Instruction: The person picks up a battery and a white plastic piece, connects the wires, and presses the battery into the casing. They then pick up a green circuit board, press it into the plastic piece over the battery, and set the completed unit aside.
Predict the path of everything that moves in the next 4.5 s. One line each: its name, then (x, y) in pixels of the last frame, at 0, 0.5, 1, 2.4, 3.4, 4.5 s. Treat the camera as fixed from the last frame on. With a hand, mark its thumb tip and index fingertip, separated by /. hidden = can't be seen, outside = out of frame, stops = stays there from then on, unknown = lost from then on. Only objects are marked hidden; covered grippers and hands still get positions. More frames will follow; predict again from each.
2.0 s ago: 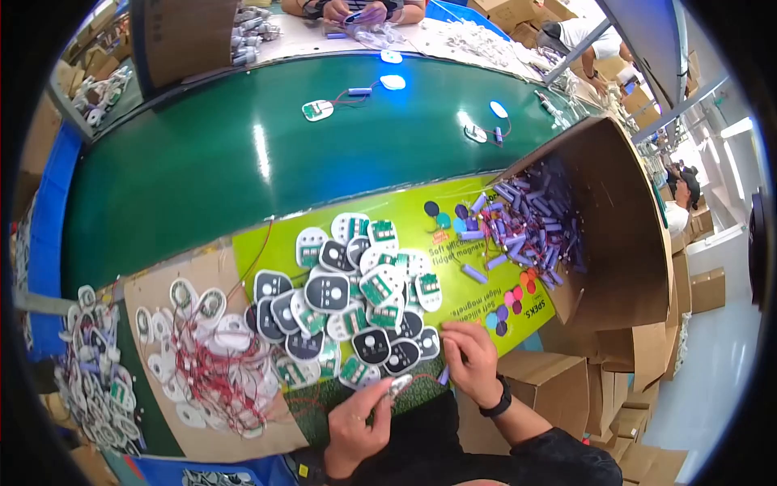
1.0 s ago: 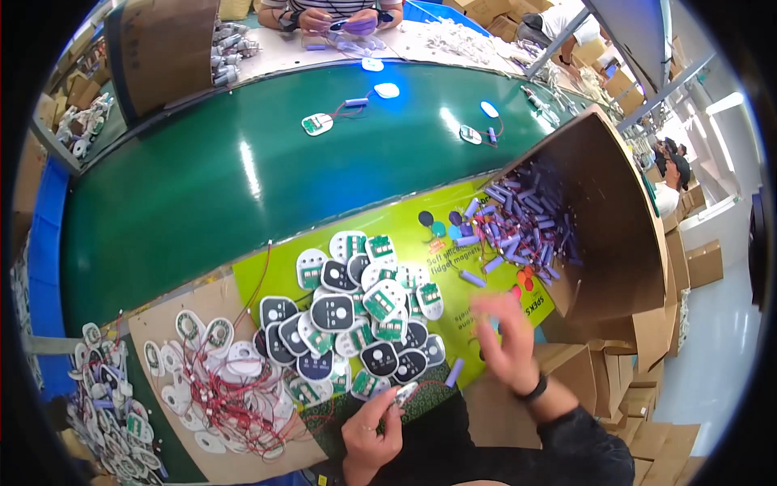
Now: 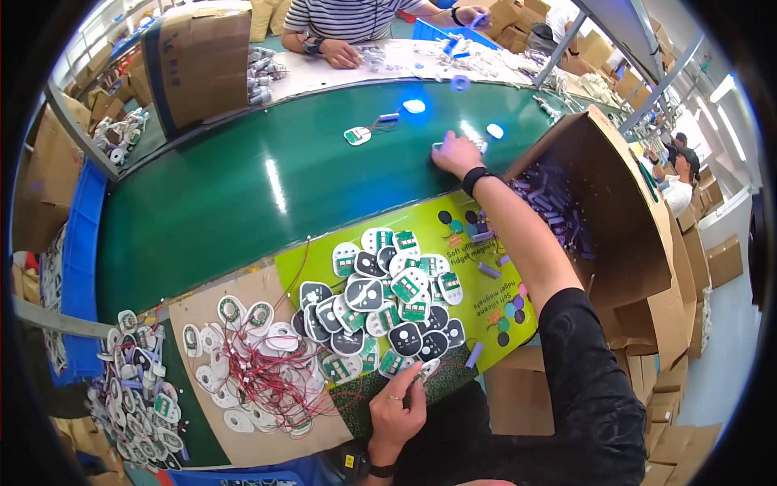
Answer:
white oval casing with green circuit board: (429, 369) (424, 366) (428, 367) (427, 370) (410, 378) hidden
white oval casing with green circuit board: (439, 148) (465, 85) (508, 27) hidden hidden (612, 284)
purple battery with wire: hidden hidden (483, 99) (481, 57) hidden (637, 373)
white LED disc with red wire: (494, 130) (462, 136) (461, 144) (447, 112) hidden hidden
left hand: (417, 381)/(415, 364) (415, 376)/(413, 358) (421, 372)/(420, 354) (417, 366)/(416, 347) (402, 373)/(400, 354) (609, 305)/(616, 246)
right hand: (438, 148)/(451, 141) (467, 83)/(471, 85) (515, 19)/(498, 26) outside outside (628, 265)/(600, 248)

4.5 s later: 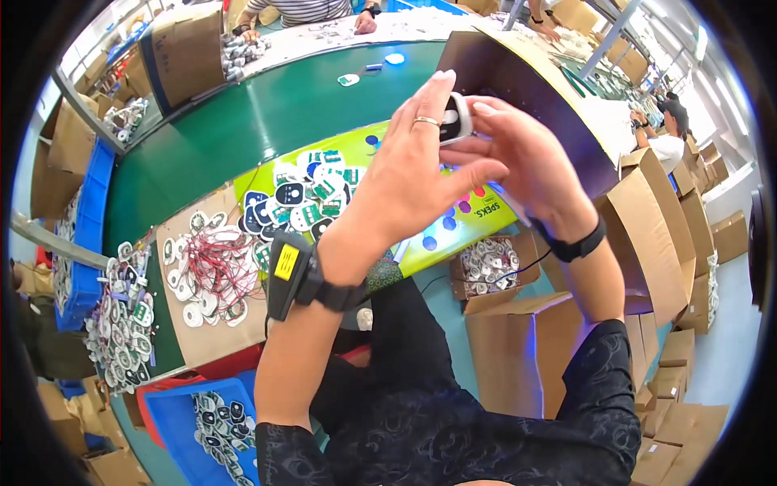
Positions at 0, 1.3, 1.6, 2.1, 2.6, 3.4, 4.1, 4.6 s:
white oval casing with green circuit board: (453, 119) (368, 171) (373, 172) (327, 154) (265, 202) (291, 349) (289, 399) (288, 399)
purple battery with wire: (515, 209) hidden hidden hidden (327, 266) hidden hidden hidden
white LED disc with red wire: hidden (366, 266) (385, 262) (423, 253) hidden hidden hidden hidden
left hand: (471, 149)/(447, 86) (341, 141)/(380, 150) (344, 149)/(384, 155) (291, 127)/(328, 127) (233, 169)/(277, 150) (260, 339)/(291, 326) (271, 389)/(294, 378) (270, 389)/(289, 380)
right hand: (482, 109)/(455, 104) (402, 151)/(389, 171) (405, 155)/(391, 175) (470, 182)/(451, 191) (561, 226)/(556, 229) (454, 293)/(445, 294) (207, 337)/(192, 326) (211, 350)/(201, 343)

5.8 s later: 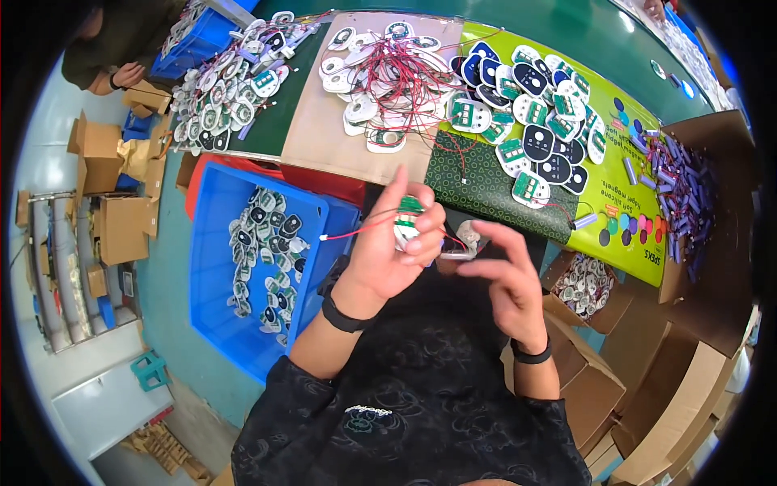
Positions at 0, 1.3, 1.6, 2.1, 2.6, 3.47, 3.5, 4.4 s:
white oval casing with green circuit board: (409, 222) (455, 212) (455, 203) (478, 179) (483, 184) (493, 175) (491, 179) hidden
purple battery with wire: (455, 255) hidden hidden (473, 217) (476, 217) (482, 217) (476, 217) (639, 16)
left hand: (393, 171)/(420, 198) (489, 194)/(494, 192) (489, 192)/(490, 192) (476, 167)/(485, 149) (478, 181)/(480, 160) (491, 183)/(493, 153) (491, 186)/(494, 154) unknown
right hand: (490, 278)/(460, 269) (507, 211)/(513, 200) (503, 210)/(508, 200) (505, 208)/(509, 199) (501, 195)/(506, 188) (521, 197)/(526, 184) (519, 201)/(525, 186) (622, 207)/(625, 199)

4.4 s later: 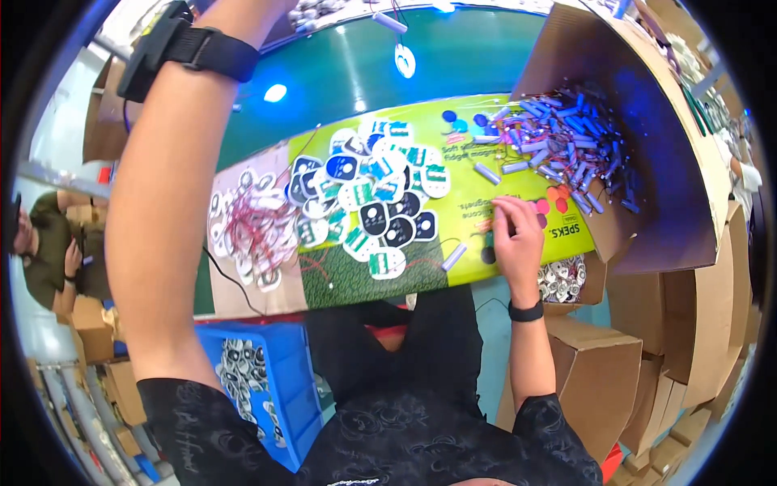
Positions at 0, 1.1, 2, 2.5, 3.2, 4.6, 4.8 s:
white oval casing with green circuit board: (387, 262) (387, 262) (387, 262) (369, 261) hidden (386, 254) (387, 255)
purple battery with wire: (390, 23) (236, 109) stops
white LED disc with red wire: (404, 61) (263, 105) stops
left hand: outside (312, 77)/(308, 67) (391, 276)/(368, 246) (358, 281)/(368, 245) (398, 261)/(397, 250) (398, 263)/(384, 236) (397, 263)/(383, 237)
right hand: (499, 211)/(497, 202) (490, 210)/(489, 203) (450, 257)/(447, 240) (273, 310)/(257, 301) (203, 211)/(199, 214) (321, 152)/(327, 153) (357, 131)/(354, 138)

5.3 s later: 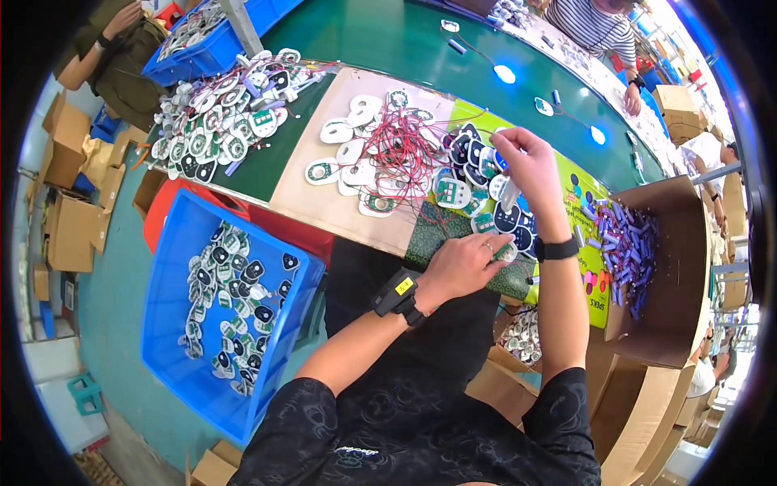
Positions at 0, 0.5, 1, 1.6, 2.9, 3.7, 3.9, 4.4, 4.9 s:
white LED disc with red wire: (509, 194) (517, 174) (524, 181) (519, 183) hidden hidden hidden hidden hidden
left hand: (504, 262)/(510, 236) (505, 263)/(508, 236) (482, 191)/(481, 181) (457, 137)/(457, 133) (412, 108)/(414, 94) (566, 322)/(576, 312) (552, 340)/(567, 334) (537, 316)/(541, 309) (512, 325)/(511, 321)
right hand: (495, 136)/(493, 142) (518, 111)/(510, 116) (520, 118)/(512, 119) (515, 122)/(510, 124) (511, 123)/(513, 124) (559, 344)/(559, 330) (557, 349)/(556, 336) (552, 330)/(544, 322) (522, 332)/(522, 326)

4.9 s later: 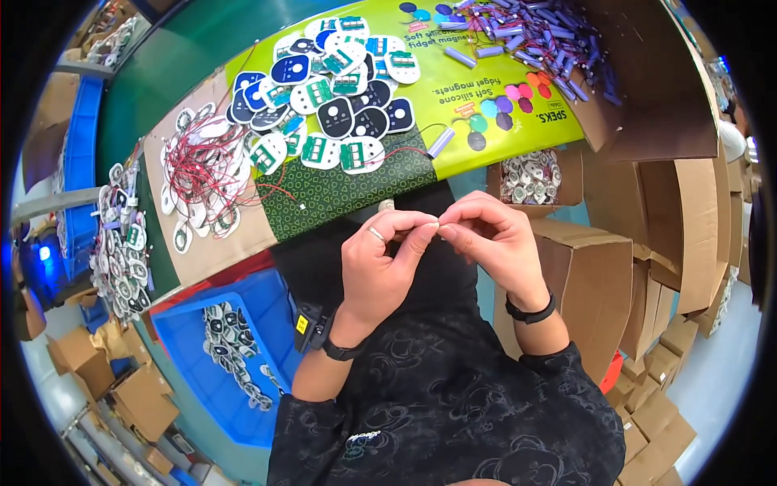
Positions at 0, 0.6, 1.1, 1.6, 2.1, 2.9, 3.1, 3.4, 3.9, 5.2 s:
white oval casing with green circuit board: (361, 154) (365, 163) (390, 119) (386, 125) (382, 121) (392, 122) (418, 129) (530, 79) outside (218, 29)
purple battery with wire: (441, 142) (447, 141) (452, 141) hidden hidden hidden (438, 147) (443, 214) outside (267, 7)
white LED disc with red wire: hidden hidden (454, 178) hidden hidden hidden (426, 187) (398, 80) outside outside
purple battery with wire: (459, 57) (459, 57) (459, 57) (459, 57) (459, 57) (459, 57) (459, 57) (459, 57) (459, 57) (468, 92)
left hand: (429, 228)/(427, 223) (370, 176)/(347, 146) (384, 124)/(377, 97) (377, 127)/(377, 102) (375, 121)/(377, 101) (386, 125)/(385, 101) (407, 132)/(401, 109) (506, 73)/(500, 31) outside (452, 98)/(449, 88)
right hand: (445, 231)/(444, 220) (445, 169)/(446, 160) (450, 122)/(449, 117) (413, 120)/(414, 118) (401, 123)/(405, 112) (421, 123)/(419, 116) (467, 106)/(461, 91) (499, 84)/(493, 75) (486, 97)/(484, 91) (499, 96)/(498, 87)

